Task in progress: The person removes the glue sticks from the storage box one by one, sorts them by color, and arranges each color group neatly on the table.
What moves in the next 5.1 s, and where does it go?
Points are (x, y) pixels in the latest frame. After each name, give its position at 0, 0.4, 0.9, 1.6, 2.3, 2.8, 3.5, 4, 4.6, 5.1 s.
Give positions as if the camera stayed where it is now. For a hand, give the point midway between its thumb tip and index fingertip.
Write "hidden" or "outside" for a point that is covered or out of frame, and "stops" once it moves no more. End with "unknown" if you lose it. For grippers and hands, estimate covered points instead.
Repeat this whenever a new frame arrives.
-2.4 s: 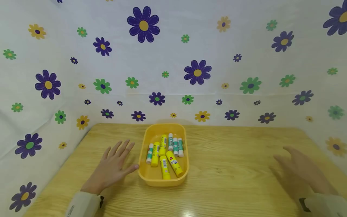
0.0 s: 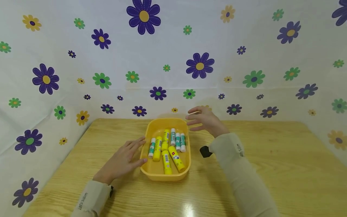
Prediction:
yellow glue stick: (165, 140) (165, 140) (165, 140) (165, 140) (165, 140) (165, 140) (160, 139) (160, 139) (168, 127) (175, 127)
right hand: (188, 115) (182, 116) (175, 116) (171, 120) (169, 126) (165, 128) (162, 137) (161, 134) (169, 120) (176, 119)

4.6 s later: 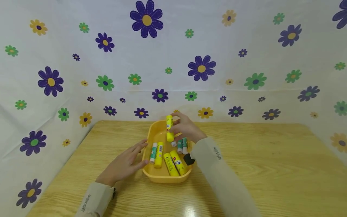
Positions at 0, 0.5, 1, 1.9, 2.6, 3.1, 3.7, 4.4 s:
yellow glue stick: (170, 128) (177, 128) (186, 128) (202, 134) (213, 141) (218, 146) (220, 148) (220, 148)
right hand: (171, 122) (178, 121) (187, 121) (203, 127) (211, 134) (216, 141) stops

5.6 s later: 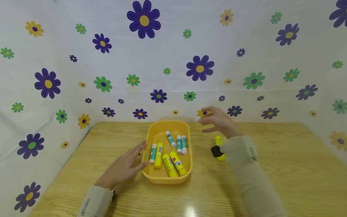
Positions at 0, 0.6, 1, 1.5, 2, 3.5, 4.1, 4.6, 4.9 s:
green and white glue stick: (171, 139) (171, 139) (171, 139) (171, 139) (171, 139) (164, 143) (164, 135) (170, 131) (175, 131)
right hand: (200, 116) (183, 117) (177, 120) (172, 122) (170, 127) (163, 137) (164, 131) (169, 126) (174, 125)

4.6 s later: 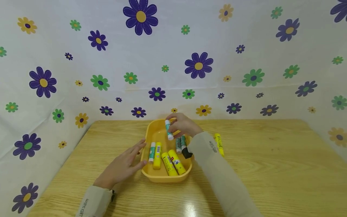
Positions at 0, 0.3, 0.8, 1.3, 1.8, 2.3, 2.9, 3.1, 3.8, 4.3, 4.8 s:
green and white glue stick: (169, 130) (174, 129) (183, 131) (192, 134) (203, 136) (211, 140) (221, 151) (224, 155) (231, 170) (230, 177) (229, 178)
right hand: (168, 124) (172, 123) (181, 125) (190, 128) (201, 129) (208, 134) (217, 143) (220, 147) (226, 162) (226, 168) (225, 168)

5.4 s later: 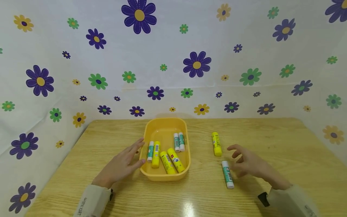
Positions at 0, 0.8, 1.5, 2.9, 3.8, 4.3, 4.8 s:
right hand: (228, 156) (212, 132) (186, 129) (162, 130) (158, 138) (158, 143) (158, 143)

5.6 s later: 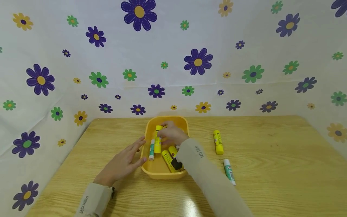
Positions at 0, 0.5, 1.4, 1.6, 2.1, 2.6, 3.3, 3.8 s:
yellow glue stick: (158, 139) (163, 133) (172, 128) (176, 128) (185, 125) (196, 126) (208, 127) (216, 128)
right hand: (160, 130) (164, 123) (171, 117) (174, 117) (183, 115) (193, 116) (204, 116) (213, 118)

